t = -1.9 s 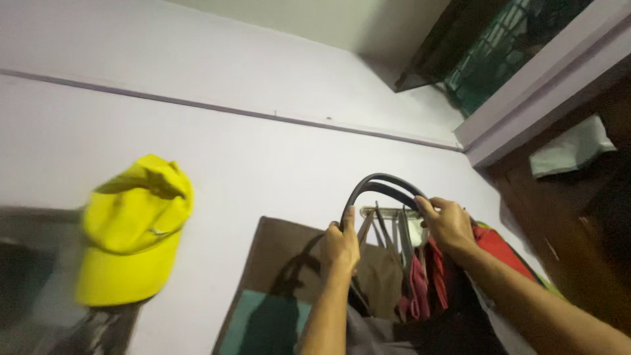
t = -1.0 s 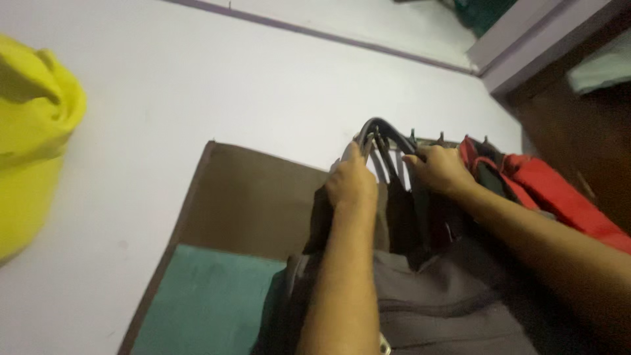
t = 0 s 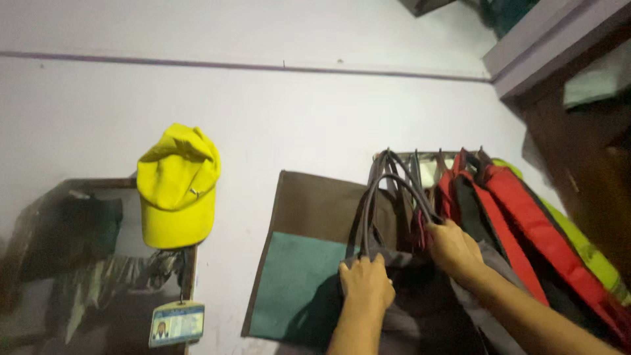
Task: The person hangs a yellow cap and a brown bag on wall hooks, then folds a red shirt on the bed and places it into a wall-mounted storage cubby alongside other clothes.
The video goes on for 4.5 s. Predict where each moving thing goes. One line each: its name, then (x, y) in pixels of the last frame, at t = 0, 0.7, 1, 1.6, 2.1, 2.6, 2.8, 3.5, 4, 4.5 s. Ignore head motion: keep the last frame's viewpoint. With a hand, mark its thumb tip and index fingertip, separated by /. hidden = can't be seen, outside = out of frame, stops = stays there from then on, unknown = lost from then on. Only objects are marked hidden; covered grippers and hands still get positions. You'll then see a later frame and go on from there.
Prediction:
dark brown handbag: (434, 311) (421, 317) (395, 279) (400, 275) (409, 300) outside (450, 353) outside stops
left hand: (391, 286)/(378, 263) (351, 242)/(351, 229) (333, 218)/(334, 205) (342, 217)/(335, 210) (348, 236)/(348, 233) (347, 279)/(347, 263) (338, 292)/(339, 275) outside/(174, 351) unknown
right hand: (435, 239)/(428, 229) (421, 233)/(412, 216) (414, 207)/(402, 179) (402, 210)/(391, 191) (400, 226)/(396, 214) (410, 272)/(409, 254) (415, 283)/(410, 262) outside/(303, 338) outside unknown

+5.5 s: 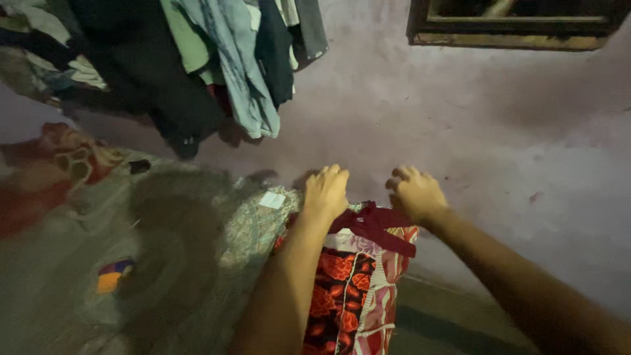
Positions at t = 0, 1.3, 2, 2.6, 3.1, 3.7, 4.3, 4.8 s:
dark red shirt: (373, 225) (367, 218) (385, 207) (437, 231) (504, 269) outside outside outside
left hand: (337, 192)/(343, 177) (337, 234)/(338, 215) (366, 225)/(359, 194) (375, 208)/(373, 196) (391, 220)/(392, 212) outside outside (77, 306)/(107, 295)
right hand: (393, 200)/(390, 189) (377, 243)/(371, 236) (398, 175)/(385, 176) (581, 83)/(565, 76) outside outside outside outside

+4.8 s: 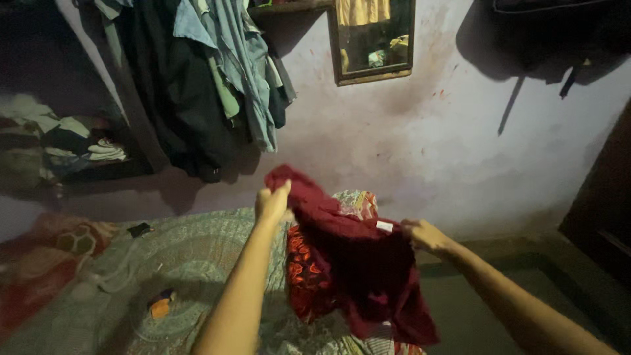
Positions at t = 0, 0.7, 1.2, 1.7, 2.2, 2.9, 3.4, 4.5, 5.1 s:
dark red shirt: (360, 261) (360, 316) (345, 333) (304, 307) (203, 321) (129, 333) (137, 302) (150, 251) (148, 273)
left hand: (288, 182)/(281, 193) (315, 275)/(305, 247) (320, 287)/(312, 293) (283, 309)/(282, 301) (135, 279)/(138, 272) (40, 290)/(54, 293) (53, 246)/(53, 243) (93, 217)/(102, 210) (155, 203)/(159, 201)
right hand: (405, 233)/(398, 234) (353, 239)/(339, 234) (347, 228)/(341, 220) (283, 215)/(279, 208) (227, 229)/(231, 225) (167, 242)/(184, 235) (150, 246)/(176, 228) (194, 226)/(196, 222) (193, 264)/(196, 266)

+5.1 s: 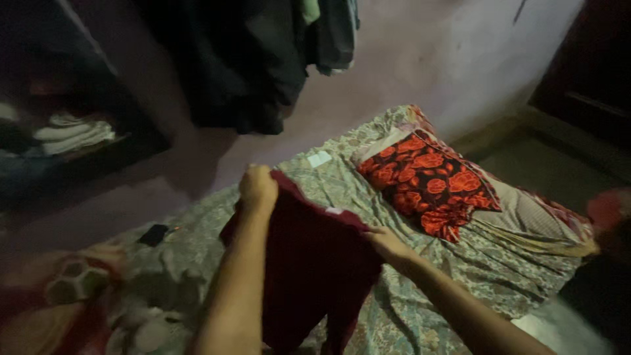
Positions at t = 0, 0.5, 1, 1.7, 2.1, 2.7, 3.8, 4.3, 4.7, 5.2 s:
dark red shirt: (308, 268) (412, 241) (414, 243) (416, 248) (420, 248) (417, 242) (408, 213) (411, 216) (410, 214) (406, 210)
left hand: (267, 176)/(267, 173) (418, 200)/(417, 195) (379, 275)/(377, 259) (365, 277)/(352, 279) (357, 274)/(345, 274) (345, 256)/(345, 262) (378, 208)/(374, 200) (408, 189)/(396, 187) (377, 165)/(380, 161) (383, 192)/(378, 174)
right hand: (361, 233)/(355, 236) (464, 238)/(472, 234) (460, 283)/(478, 277) (480, 288)/(472, 291) (486, 294)/(491, 299) (479, 253)/(477, 252) (433, 179)/(432, 176) (432, 186)/(433, 182) (436, 190)/(442, 179) (431, 199)/(433, 198)

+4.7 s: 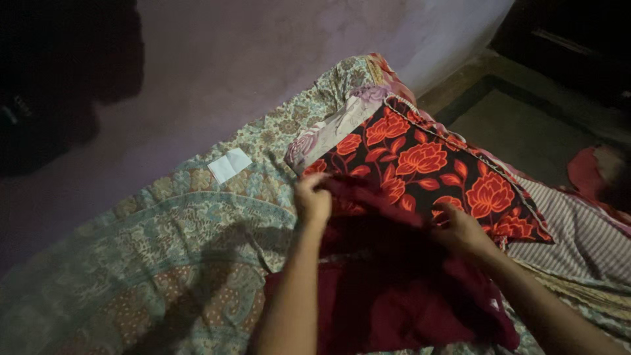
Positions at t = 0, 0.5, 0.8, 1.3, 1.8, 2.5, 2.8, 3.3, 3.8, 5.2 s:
dark red shirt: (389, 281) (384, 279) (387, 282) (381, 289) (380, 285) (371, 284) (375, 286) (369, 300) (371, 312) (379, 342)
left hand: (319, 187)/(324, 177) (336, 245)/(324, 210) (347, 240)/(341, 235) (320, 208)/(312, 217) (341, 268)/(347, 229) (334, 233)/(326, 197) (332, 243)/(333, 225) (314, 257)/(318, 247) (293, 308)/(258, 288) (392, 322)/(374, 318)
right hand: (430, 230)/(434, 204) (426, 251)/(425, 243) (434, 260)/(432, 237) (427, 234)/(426, 232) (424, 273)/(420, 252) (402, 245)/(417, 211) (411, 252)/(407, 239) (413, 274)/(411, 259) (382, 348)/(382, 334) (442, 314)/(446, 304)

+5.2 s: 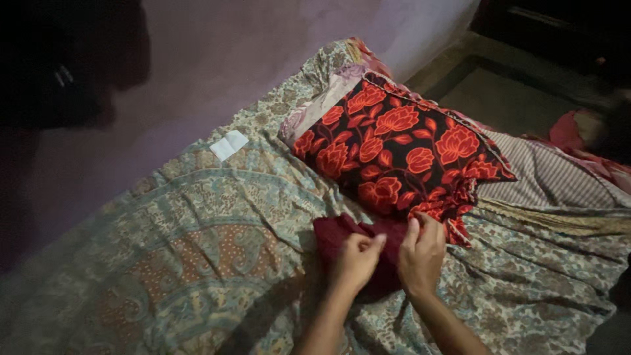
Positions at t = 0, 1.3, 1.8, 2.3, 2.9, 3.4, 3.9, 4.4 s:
dark red shirt: (370, 256) outside hidden hidden hidden hidden hidden hidden
left hand: (380, 241)/(367, 244) outside/(336, 325) unknown
right hand: (415, 221)/(420, 217) (425, 273)/(338, 243) unknown

